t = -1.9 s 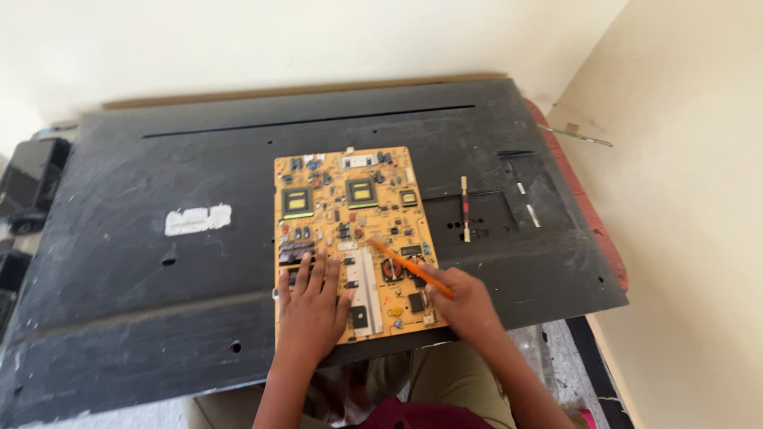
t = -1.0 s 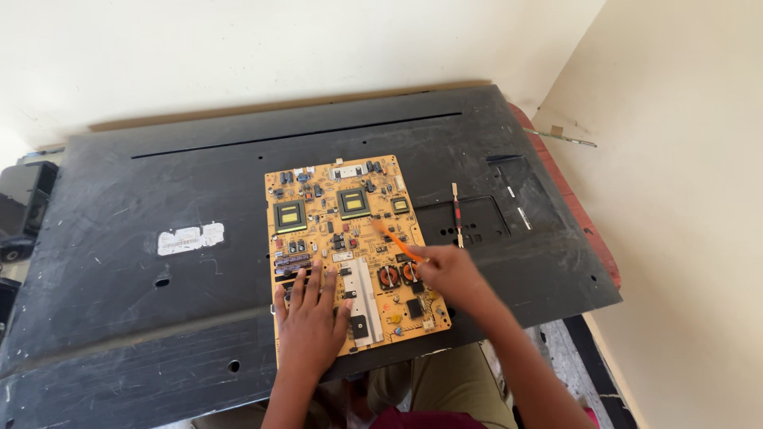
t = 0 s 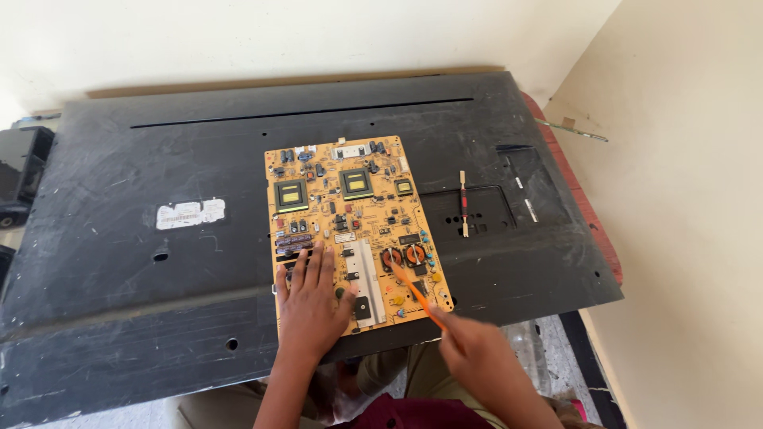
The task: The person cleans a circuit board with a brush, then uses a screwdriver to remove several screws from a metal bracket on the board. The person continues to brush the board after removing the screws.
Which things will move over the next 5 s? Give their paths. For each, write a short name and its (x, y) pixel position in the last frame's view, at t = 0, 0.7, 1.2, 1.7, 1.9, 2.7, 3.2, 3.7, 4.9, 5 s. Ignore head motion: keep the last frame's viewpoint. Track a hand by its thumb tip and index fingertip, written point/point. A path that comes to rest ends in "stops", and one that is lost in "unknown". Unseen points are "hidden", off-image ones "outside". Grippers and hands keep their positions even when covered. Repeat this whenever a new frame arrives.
orange toothbrush: (424, 304) (410, 293) (410, 277) (423, 292) (427, 295) (418, 280) (419, 292) (419, 291) (415, 299) (414, 298)
left hand: (354, 287)/(327, 250) (363, 295)/(329, 251) (360, 292)/(330, 252) (357, 292)/(330, 253) (356, 291)/(330, 254) (343, 279)/(327, 249) (345, 279)/(329, 249) (344, 281)/(326, 251) (329, 284)/(314, 254) (327, 285)/(314, 257)
right hand: (445, 334)/(431, 301) (418, 324)/(412, 288) (422, 312)/(417, 278) (435, 324)/(429, 291) (437, 326)/(431, 293) (423, 311)/(418, 277) (427, 326)/(425, 292) (426, 325)/(422, 289) stops

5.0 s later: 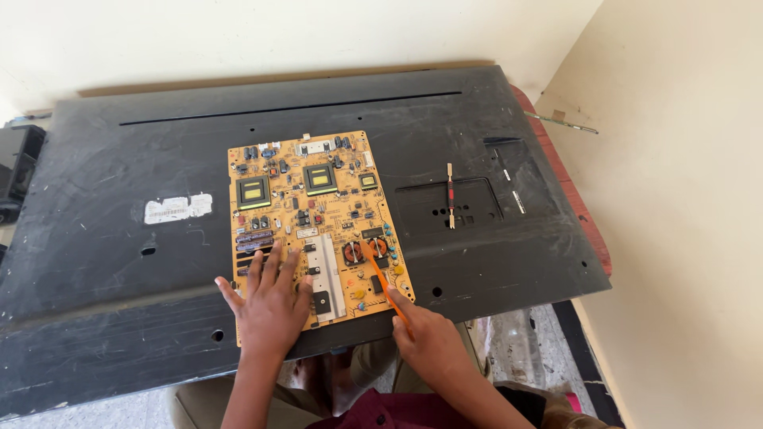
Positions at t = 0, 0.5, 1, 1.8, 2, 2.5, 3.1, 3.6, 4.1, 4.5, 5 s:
orange toothbrush: (387, 292) (384, 288) (384, 288) (392, 285) (410, 286) (393, 284) (388, 283) (394, 291) (397, 273) (390, 283) (388, 266)
left hand: (304, 279)/(293, 251) (297, 283)/(285, 256) (299, 284)/(283, 259) (369, 300)/(354, 272) (371, 301)/(356, 272) (379, 305)/(366, 274) (382, 310)/(371, 275) (383, 313)/(374, 276) (382, 317)/(375, 278) (358, 293)/(346, 253) (340, 279)/(334, 248)
right hand: (395, 321)/(390, 284) (399, 316)/(390, 283) (400, 318)/(391, 284) (406, 316)/(399, 282) (420, 315)/(412, 281) (408, 315)/(398, 284) (404, 316)/(395, 284) (406, 317)/(395, 283) (411, 305)/(402, 273) (402, 317)/(395, 283) (399, 304)/(396, 273)

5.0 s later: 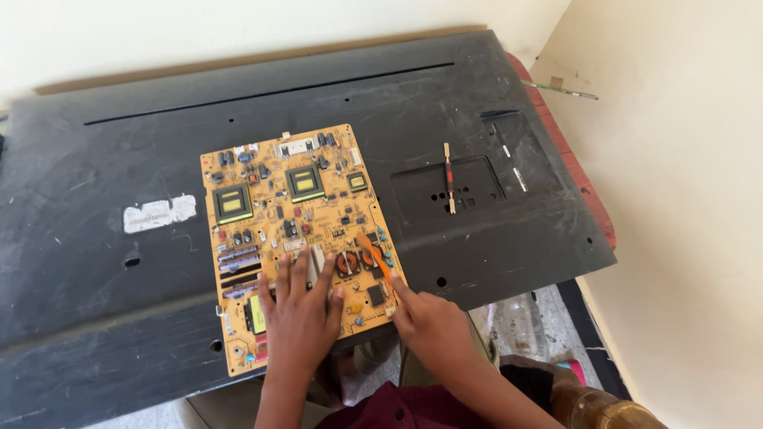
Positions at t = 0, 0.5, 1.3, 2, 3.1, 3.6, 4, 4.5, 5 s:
orange toothbrush: (389, 274) (399, 280) (394, 276) (399, 246) (412, 297) (395, 265) (378, 266) stops
right hand: (403, 314)/(398, 281) (410, 320)/(407, 280) (408, 314)/(403, 280) (410, 272)/(401, 242) (421, 331)/(410, 285) (406, 298)/(399, 263) (390, 300)/(384, 265) (382, 304)/(381, 268) (389, 309)/(386, 272)

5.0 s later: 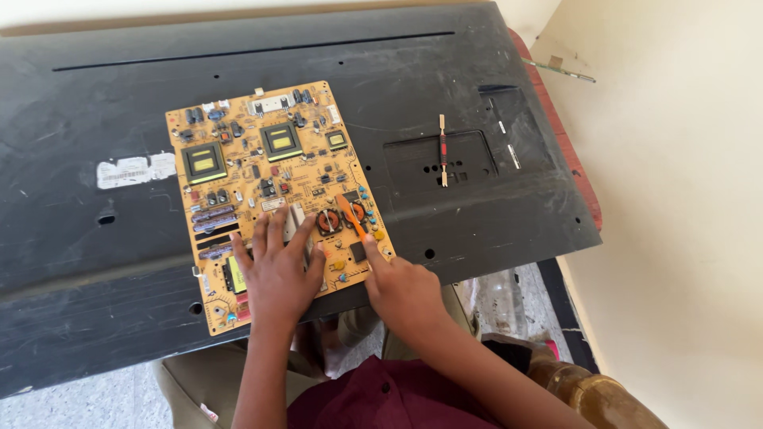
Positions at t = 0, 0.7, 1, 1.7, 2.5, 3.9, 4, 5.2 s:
orange toothbrush: (364, 236) (372, 248) (379, 268) (372, 237) (394, 256) (395, 257) (389, 250) (318, 263)
left hand: (320, 249)/(312, 216) (320, 251)/(314, 217) (321, 251)/(315, 218) (322, 253)/(314, 219) (325, 252)/(315, 219) (318, 253)/(306, 230) (316, 255)/(309, 243) (331, 274)/(306, 243)
right hand: (374, 275)/(373, 238) (379, 285)/(377, 247) (387, 311)/(382, 267) (379, 273)/(380, 238) (407, 291)/(400, 256) (408, 295)/(403, 253) (396, 294)/(393, 253) (356, 231)/(355, 208)

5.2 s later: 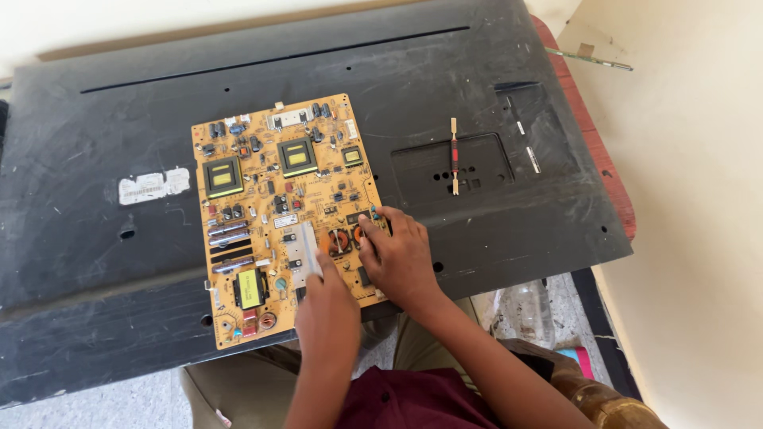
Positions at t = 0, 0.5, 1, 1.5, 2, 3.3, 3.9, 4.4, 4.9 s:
orange toothbrush: (327, 274) (328, 265) (324, 261) (333, 276) (343, 299) (351, 261) (345, 277) (312, 255) (295, 264)
left hand: (340, 285)/(315, 254) (344, 279)/(317, 246) (341, 268)/(313, 241) (348, 288)/(319, 255) (354, 317)/(329, 279) (365, 266)/(339, 242) (354, 291)/(330, 253) (317, 274)/(320, 236) (302, 286)/(319, 235)

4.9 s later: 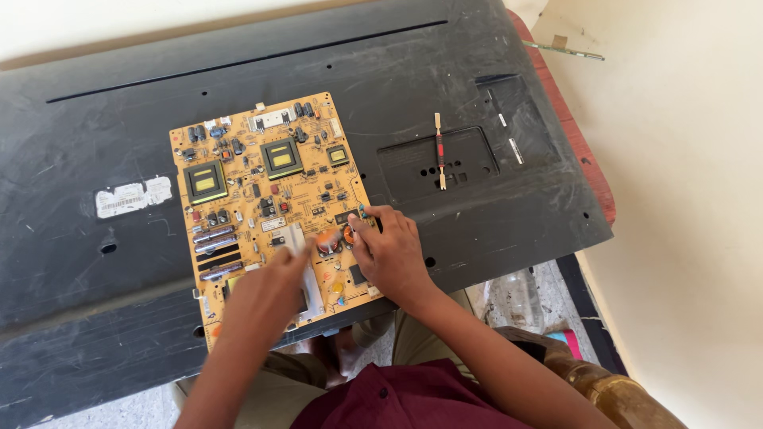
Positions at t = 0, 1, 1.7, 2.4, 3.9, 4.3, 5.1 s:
orange toothbrush: (287, 269) (324, 281) (332, 286) (335, 281) (369, 310) (390, 276) (385, 266)
left hand: (296, 291)/(310, 238) (323, 297)/(315, 250) (350, 299)/(315, 269) (348, 287)/(317, 256) (365, 270)/(350, 257) (369, 267)/(354, 266) (352, 258)/(321, 229)
right hand: (359, 240)/(353, 218) (361, 241)/(355, 218) (361, 239)/(355, 218) (361, 240)/(353, 218) (400, 252)/(388, 229) (409, 314)/(397, 272) (402, 311)/(382, 267)

